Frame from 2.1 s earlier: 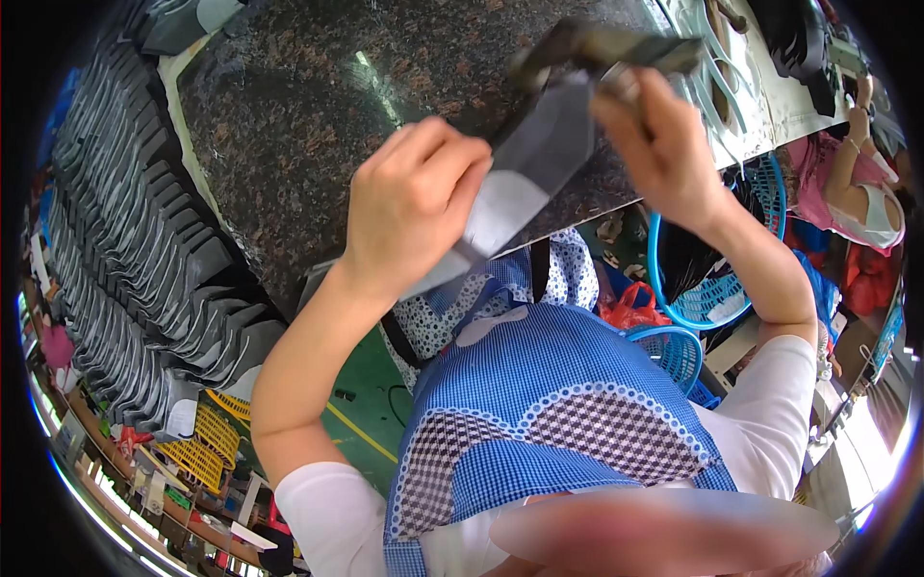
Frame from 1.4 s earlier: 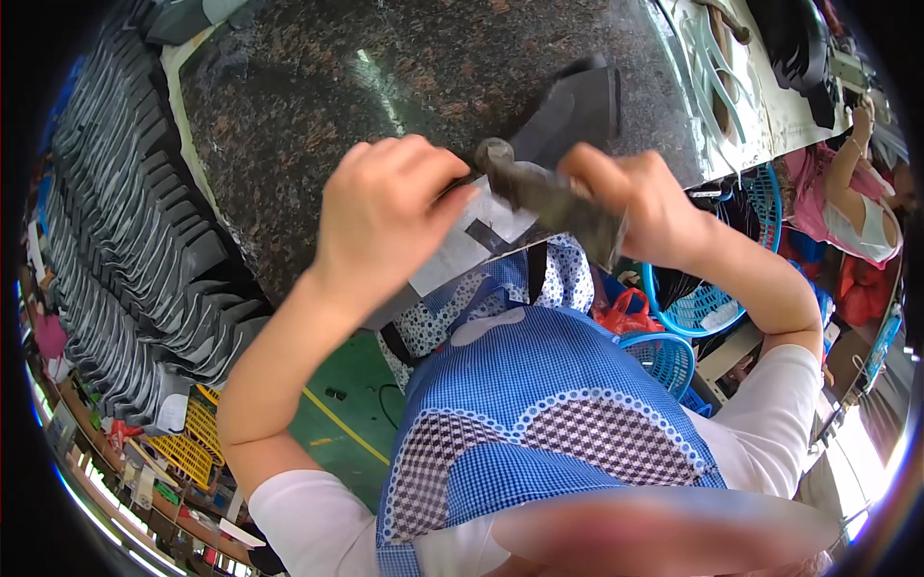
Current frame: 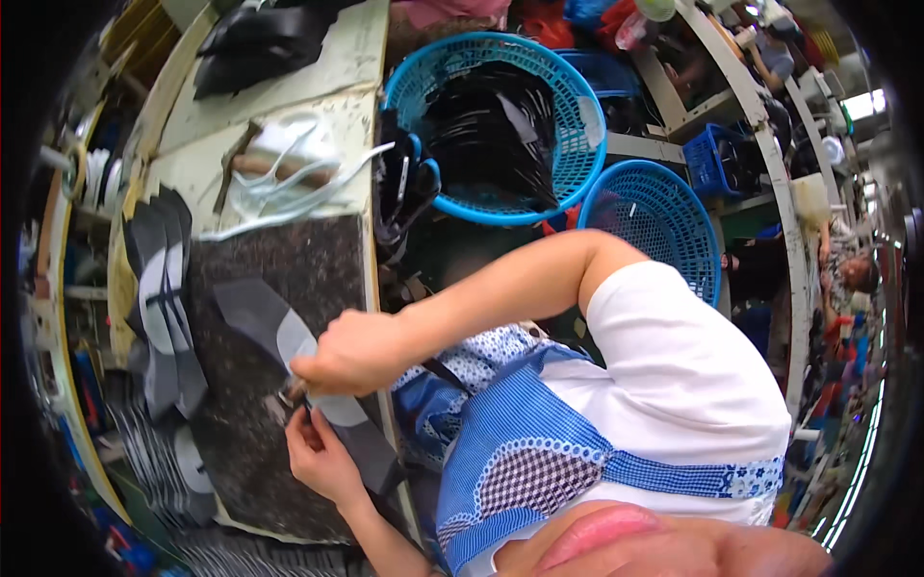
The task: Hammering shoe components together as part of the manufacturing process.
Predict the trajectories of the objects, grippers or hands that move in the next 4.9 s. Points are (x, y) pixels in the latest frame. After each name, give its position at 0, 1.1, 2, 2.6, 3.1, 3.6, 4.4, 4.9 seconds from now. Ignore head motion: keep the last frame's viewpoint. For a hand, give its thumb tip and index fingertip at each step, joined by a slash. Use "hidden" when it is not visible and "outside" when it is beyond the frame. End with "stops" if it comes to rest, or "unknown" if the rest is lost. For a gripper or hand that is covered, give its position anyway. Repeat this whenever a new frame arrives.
metal hammer with wooden handle: (293, 394) (312, 377) (305, 369) (388, 418) (367, 415) (290, 235) (298, 257) (280, 273)
gray shoe upper with white patch: (310, 375) (339, 385) (328, 393) (324, 397) (316, 398) (148, 437) (163, 329) (163, 329)
fanned stack of gray shoe uppers: (166, 462) (166, 462) (166, 462) (166, 462) (166, 462) (166, 462) (175, 449) (277, 569)
gray shoe upper with white patch: hidden hidden hidden hidden hidden hidden (209, 464) (307, 565)
left hand: (317, 413)/(308, 414) (342, 418)/(333, 414) (371, 458)/(351, 447) (381, 467)/(368, 471) (383, 470)/(377, 478) (196, 466)/(149, 438) (140, 457)/(144, 476) outside
right hand: (329, 394)/(325, 369) (334, 383)/(321, 367) (348, 396)/(331, 387) (390, 410)/(378, 412) (378, 411)/(361, 407) (300, 259)/(318, 275) (311, 282)/(319, 285) (300, 303)/(306, 299)

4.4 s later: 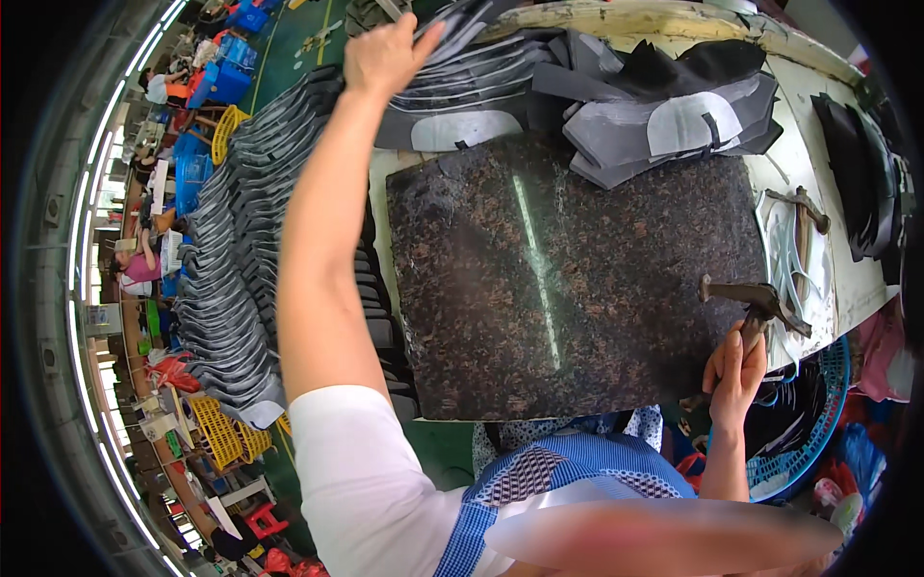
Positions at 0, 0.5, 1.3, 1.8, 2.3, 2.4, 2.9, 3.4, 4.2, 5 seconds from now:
metal hammer with wooden handle: (756, 314) (748, 300) (743, 304) (751, 291) (745, 286) (753, 293) (368, 344) (309, 302) (764, 183) (764, 207)
gray shoe upper with white patch: (686, 127) (686, 127) (567, 77) (520, 99) stops
fanned stack of gray shoe uppers: (462, 79) (339, 228) (324, 199) stops
loose pile of gray shoe uppers: (664, 104) (664, 104) (551, 63) (495, 161) stops
gray shoe upper with white patch: (462, 131) (359, 268) (388, 263) (395, 250) (423, 289) (384, 343) (264, 380) (248, 456) (298, 328) (298, 328)
small bunch of gray shoe uppers: hidden hidden hidden hidden hidden hidden (429, 332) (389, 278) (377, 297) (377, 297)
left hand: (436, 29)/(402, 33) (289, 163)/(271, 168) (476, 68)/(438, 32) (376, 226)/(345, 193) (397, 330)/(366, 318) (359, 369)/(339, 354) (237, 381)/(227, 349) (169, 488)/(155, 450) (596, 205)/(551, 124) (621, 365)/(593, 255)
right hand: (738, 332)/(729, 329) (723, 321)/(722, 320) (715, 327)/(717, 329) (726, 317)/(724, 314) (720, 313)/(718, 310) (725, 315)/(724, 315) (386, 397)/(392, 358) (341, 330)/(338, 303) (742, 198)/(740, 218) (748, 216)/(743, 204)

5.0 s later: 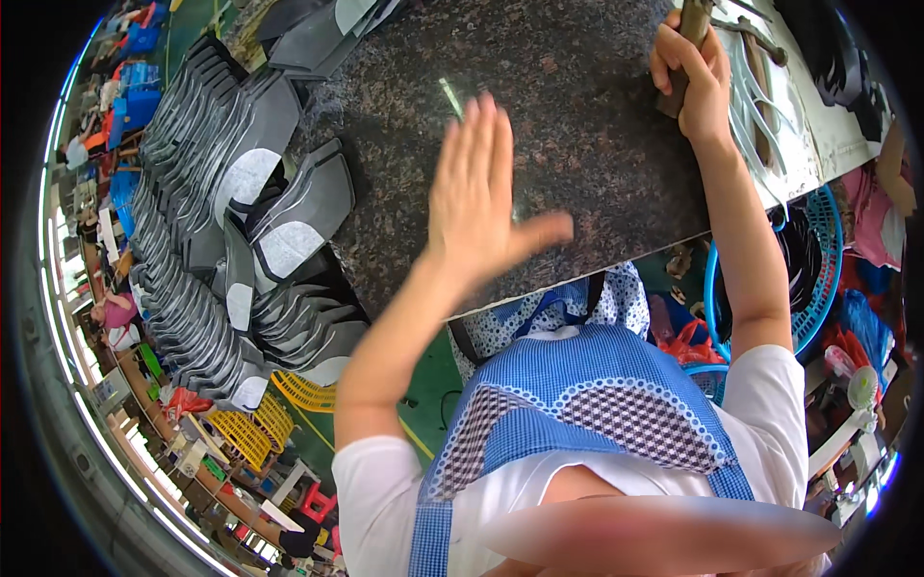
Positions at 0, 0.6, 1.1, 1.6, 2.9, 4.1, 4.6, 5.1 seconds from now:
metal hammer with wooden handle: (693, 22) (693, 25) (689, 25) (670, 85) (661, 11) outside (228, 246) (214, 228)
gray shoe upper with white patch: (238, 288) (238, 288) (238, 288) (238, 288) (238, 288) (172, 368) (149, 350) (191, 448)
left hand: (569, 227)/(499, 109) (584, 333)/(594, 259) (613, 314)/(624, 265) (599, 331)/(605, 305) (439, 407)/(434, 383) (141, 397)/(143, 395) (107, 397)/(96, 389) (144, 447)/(145, 430)
right hand: (674, 32)/(667, 24) (668, 24)/(675, 22) (653, 26)/(663, 25) (658, 17)/(668, 17) (641, 6)/(650, 12) (664, 6)/(664, 2) (286, 303)/(266, 238) (259, 271)/(251, 226)

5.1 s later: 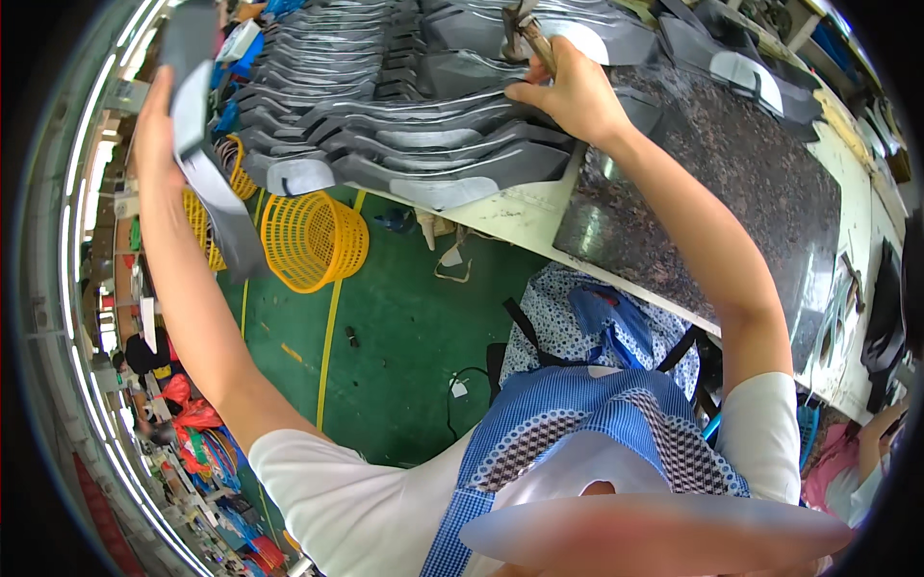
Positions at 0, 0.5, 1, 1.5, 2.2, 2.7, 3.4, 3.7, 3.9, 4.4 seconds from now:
metal hammer with wooden handle: (531, 35) (643, 62) outside (769, 127) (816, 305) (792, 286) (751, 320) (768, 299) (721, 330) (775, 279)
gray shoe upper with white patch: (199, 144) (516, 256) (513, 245) (536, 271) (649, 270) (663, 280) (665, 294) (668, 302) (651, 299) (692, 291)
small bunch of gray shoe uppers: (433, 130) (443, 146) (449, 55) (495, 110) stops
left hand: (178, 75)/(192, 72) (563, 228)/(536, 234) (513, 236)/(505, 218) (624, 241)/(601, 229) (718, 258)/(723, 245) (713, 269)/(730, 263) (689, 274)/(705, 269) (683, 279)/(698, 275) (675, 275)/(685, 267) (705, 262)/(711, 251)
right hand: (516, 94)/(546, 68) (584, 118)/(621, 78) (535, 31)/(551, 17) (750, 136)/(741, 139) (793, 315)/(792, 308) (770, 306)/(779, 302) (742, 333)/(753, 312) (743, 323)/(750, 315) (717, 339)/(731, 318) (765, 296)/(775, 283)

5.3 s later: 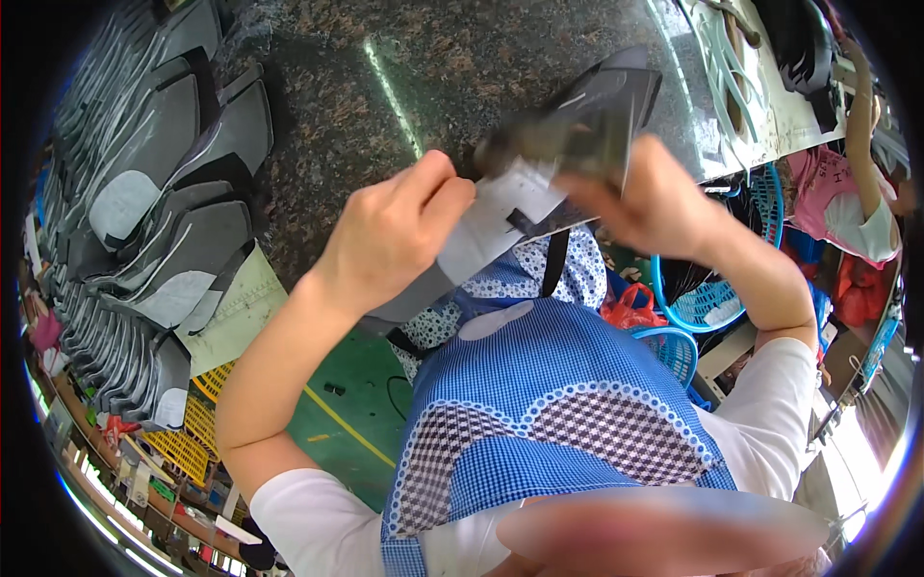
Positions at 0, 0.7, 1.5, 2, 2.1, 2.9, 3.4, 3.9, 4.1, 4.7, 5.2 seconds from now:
metal hammer with wooden handle: (566, 147) (547, 140) (523, 204) (509, 231) (516, 201) (723, 65) (708, 36) (715, 42) (705, 34) (692, 32) (167, 130)
gray shoe upper with white patch: (505, 213) (535, 159) (531, 136) (520, 148) (518, 143) outside hidden hidden hidden hidden outside
gray shoe upper with white patch: hidden hidden hidden hidden hidden hidden hidden (175, 305) (175, 305) (175, 305) (190, 355)
left hand: (462, 199)/(462, 186) (459, 189)/(467, 166) (425, 246)/(427, 217) (426, 246)/(406, 241) (426, 247)/(406, 246) outside outside (516, 205)/(505, 157) (493, 126)/(405, 17) (190, 273)/(153, 259) (202, 308)/(182, 308)
right hand: (572, 168)/(578, 148) (557, 163)/(584, 140) (530, 220)/(533, 196) (523, 241)/(503, 211) (520, 249)/(499, 221) (700, 73)/(686, 96) (696, 55)/(680, 80) (690, 51)/(680, 76) (682, 44)/(675, 68) (653, 46)/(655, 65) (204, 171)/(203, 126)

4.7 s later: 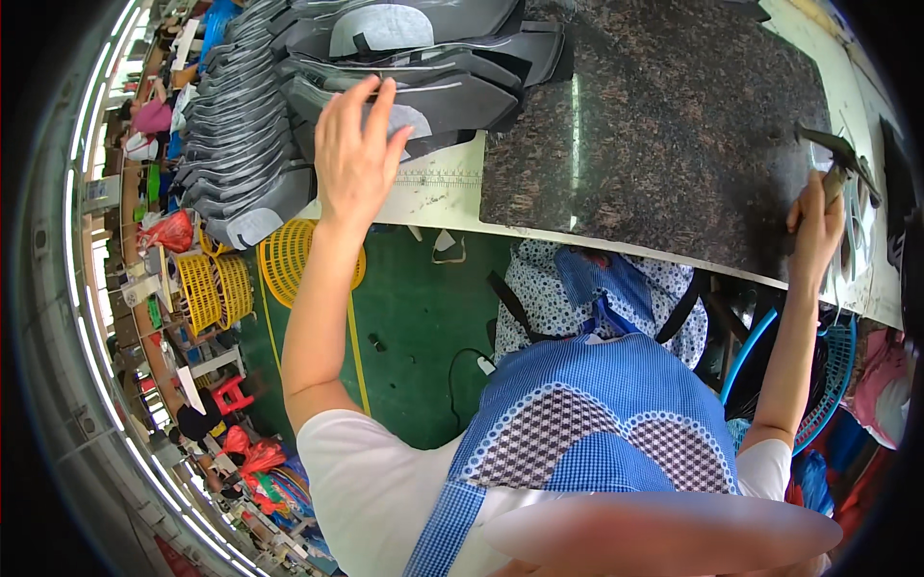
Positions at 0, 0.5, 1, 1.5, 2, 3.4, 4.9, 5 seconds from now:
metal hammer with wooden handle: (837, 169) (462, 13) outside (825, 215) (774, 169) (782, 185) (739, 205) (711, 244)
small bunch of gray shoe uppers: (411, 79) (367, 100) (390, 76) stops
gray shoe upper with white patch: (404, 118) (372, 162) (394, 266) (631, 215) (667, 232) (666, 204) (660, 229) (644, 234)
left hand: (401, 121)/(388, 82) (388, 154)/(379, 135) (408, 222)/(418, 172) (683, 176)/(697, 150) (693, 187)/(704, 171) (670, 179)/(672, 162) (641, 210)/(647, 199) (624, 214)/(627, 197)
right hand: (811, 169)/(808, 186) (472, 62)/(491, 33) (573, 31)/(578, 37) (799, 237)/(797, 232) (766, 201)/(781, 192) (768, 201)/(775, 186) (721, 236)/(734, 220) (710, 253)/(716, 234)

